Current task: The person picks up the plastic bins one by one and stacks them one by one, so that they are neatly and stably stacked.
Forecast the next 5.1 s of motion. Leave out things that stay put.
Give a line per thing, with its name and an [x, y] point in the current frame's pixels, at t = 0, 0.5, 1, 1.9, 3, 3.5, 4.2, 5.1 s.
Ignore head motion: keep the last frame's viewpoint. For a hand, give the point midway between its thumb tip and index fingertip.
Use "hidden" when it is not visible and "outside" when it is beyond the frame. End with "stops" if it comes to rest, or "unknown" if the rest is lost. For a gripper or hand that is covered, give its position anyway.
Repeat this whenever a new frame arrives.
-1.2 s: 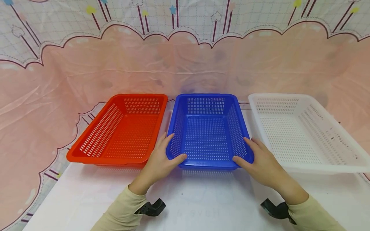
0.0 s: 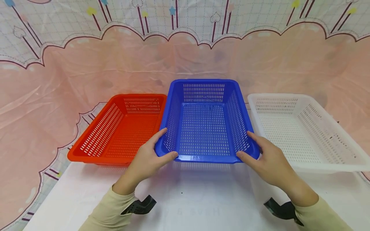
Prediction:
blue plastic basket: [205, 122] [186, 110] [152, 108] [114, 112] [134, 126] [135, 129] [144, 124] [187, 121]
red plastic basket: [125, 130] [125, 130] [125, 130] [125, 130] [125, 130] [129, 165] [138, 162] [186, 159]
left hand: [167, 140] [141, 129] [104, 125] [61, 126] [85, 138] [94, 142] [102, 138] [148, 136]
right hand: [239, 142] [220, 133] [188, 131] [143, 130] [155, 142] [153, 144] [166, 141] [215, 139]

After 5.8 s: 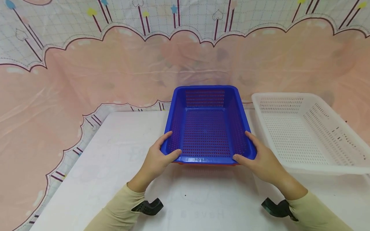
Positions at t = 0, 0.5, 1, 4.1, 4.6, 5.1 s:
blue plastic basket: [206, 126] [207, 129] [207, 130] [209, 162] stops
white plastic basket: [305, 133] [305, 133] [305, 133] [315, 124] [295, 113] [267, 109]
left hand: [172, 141] [174, 142] [173, 139] [286, 144] [256, 133] [223, 130]

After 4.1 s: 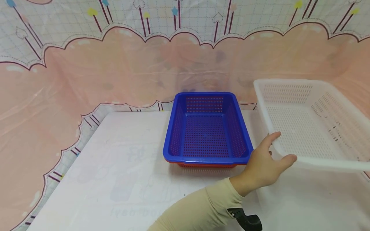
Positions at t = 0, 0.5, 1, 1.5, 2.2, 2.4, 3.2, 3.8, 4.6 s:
white plastic basket: [312, 124] [293, 113] [267, 109] [235, 108] [213, 115] [212, 117] [209, 125] [209, 126] [208, 128]
left hand: [284, 143] [255, 133] [223, 130] [190, 130] [168, 133] [167, 135] [167, 138] [167, 139] [168, 141]

